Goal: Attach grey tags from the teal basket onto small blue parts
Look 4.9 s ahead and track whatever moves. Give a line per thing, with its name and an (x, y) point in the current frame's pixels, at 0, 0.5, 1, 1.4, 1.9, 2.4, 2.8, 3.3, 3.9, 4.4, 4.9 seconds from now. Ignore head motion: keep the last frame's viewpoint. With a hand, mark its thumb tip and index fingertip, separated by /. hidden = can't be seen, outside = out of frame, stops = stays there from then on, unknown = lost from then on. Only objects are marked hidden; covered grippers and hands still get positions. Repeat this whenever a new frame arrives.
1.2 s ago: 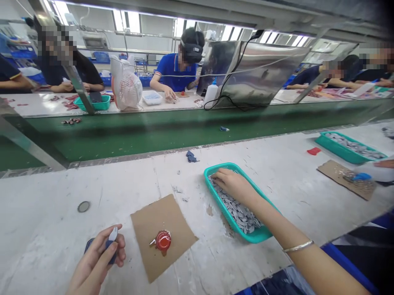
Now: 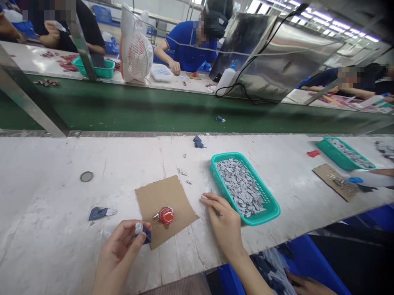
small blue part with grey tip: (143, 233) (144, 234) (144, 233) (146, 233) (150, 234) (160, 227) (161, 228) (159, 233) (166, 231) (168, 210) (154, 184)
small grey tag: (203, 197) (210, 196) (209, 196) (196, 202) (168, 215) (171, 216) (163, 228) (162, 236) (171, 238) hidden hidden
left hand: (147, 228)/(144, 226) (145, 228)/(143, 226) (143, 230)/(145, 228) (143, 233)/(144, 226) (144, 236)/(145, 229) (157, 229)/(157, 221) (159, 231)/(159, 222) (161, 237)/(158, 229) (167, 236)/(166, 226) (176, 215)/(180, 207) (177, 185)/(171, 178)
right hand: (209, 201)/(201, 200) (211, 203)/(209, 195) (210, 202)/(207, 196) (200, 205)/(196, 200) (173, 217)/(166, 215) (172, 216)/(170, 215) (167, 228)/(160, 226) (163, 235)/(159, 239) (169, 249)/(179, 237) (176, 204)/(168, 201) (203, 189)/(184, 182)

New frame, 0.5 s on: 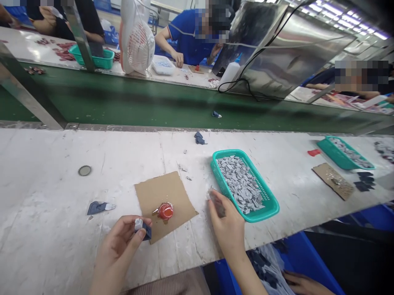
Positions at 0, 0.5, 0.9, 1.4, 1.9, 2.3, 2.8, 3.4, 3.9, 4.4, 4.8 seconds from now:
small blue part with grey tip: (143, 229) (143, 228) (146, 228) (149, 229) (159, 222) (161, 223) (159, 228) (165, 227) (168, 206) (154, 179) (117, 119)
small grey tag: (211, 193) (209, 193) (196, 198) (168, 210) (172, 213) (163, 224) (162, 232) (171, 234) hidden hidden hidden
left hand: (145, 224)/(143, 222) (143, 226)/(144, 223) (143, 228)/(144, 221) (143, 231)/(144, 224) (157, 225)/(157, 216) (159, 227)/(159, 218) (160, 233)/(158, 225) (167, 232)/(166, 222) (177, 211)/(181, 203) (178, 181)/(172, 174) (136, 119)/(129, 122)
right hand: (211, 200)/(209, 191) (210, 198)/(207, 192) (200, 201)/(196, 196) (172, 212)/(166, 211) (172, 213)/(170, 211) (167, 224)/(160, 222) (164, 231)/(159, 235) (169, 246)/(180, 233) (178, 201)/(169, 197) (205, 186)/(185, 178) (248, 173)/(240, 171)

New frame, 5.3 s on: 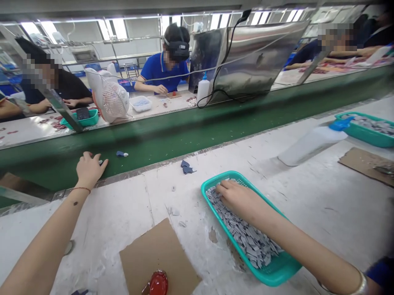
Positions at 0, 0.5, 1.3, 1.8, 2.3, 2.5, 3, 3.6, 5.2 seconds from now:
small blue part with grey tip: (96, 161) (71, 173) (71, 173) (71, 173) (71, 173) (71, 173) (71, 173) (71, 173) hidden
small blue part with grey tip: (122, 154) (105, 163) outside outside outside outside outside hidden outside
small grey tag: hidden hidden (183, 253) (144, 294) outside outside outside hidden hidden
left hand: (108, 159)/(104, 157) (111, 157)/(115, 156) outside/(107, 281) outside outside outside outside outside outside/(83, 280)
right hand: (228, 194)/(220, 196) (210, 244)/(193, 236) (189, 257)/(180, 254) (150, 292)/outside outside outside outside outside unknown

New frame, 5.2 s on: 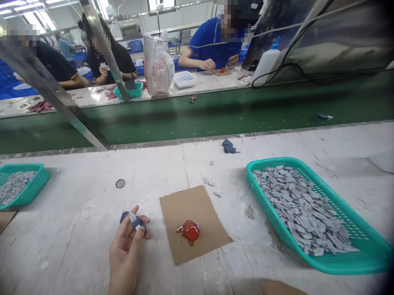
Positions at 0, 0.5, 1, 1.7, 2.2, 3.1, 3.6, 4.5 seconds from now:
small blue part with grey tip: (137, 223) (152, 138) (158, 128) (141, 129) (141, 129) (141, 129) (141, 129) hidden
small blue part with grey tip: (228, 145) (228, 145) (228, 145) (230, 147) (215, 142) (162, 237) (165, 244) (176, 234)
small grey tag: hidden hidden hidden hidden hidden (238, 220) (217, 222) (184, 233)
left hand: (143, 223)/(136, 206) (155, 140)/(150, 139) (158, 130)/(155, 129) (231, 147)/(240, 145) (218, 144)/(221, 144) (163, 238)/(165, 229) (165, 246)/(167, 238) (178, 238)/(179, 228)

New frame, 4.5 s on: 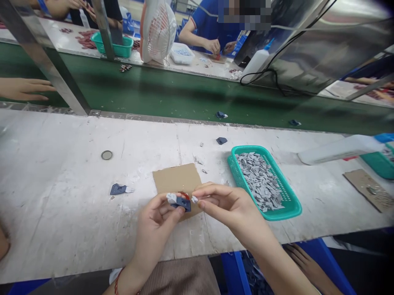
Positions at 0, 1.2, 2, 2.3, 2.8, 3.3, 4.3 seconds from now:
small blue part with grey tip: (180, 202) (187, 206) (145, 165) (130, 120) (139, 109) (120, 106) (120, 106)
small blue part with grey tip: (222, 116) (222, 116) (222, 116) (222, 116) (222, 116) (221, 92) (164, 196)
small grey tag: hidden hidden hidden hidden (222, 190) (218, 189) (190, 196)
left hand: (184, 204)/(182, 196) (200, 211)/(201, 203) (178, 165)/(170, 155) (153, 120)/(146, 114) (160, 106)/(156, 100) (178, 106)/(179, 105) (164, 195)/(159, 189)
right hand: (196, 199)/(191, 198) (201, 195)/(193, 201) (263, 164)/(256, 162) (251, 161)/(246, 163) (228, 189)/(222, 192) (223, 191)/(214, 189) (193, 196)/(186, 199)

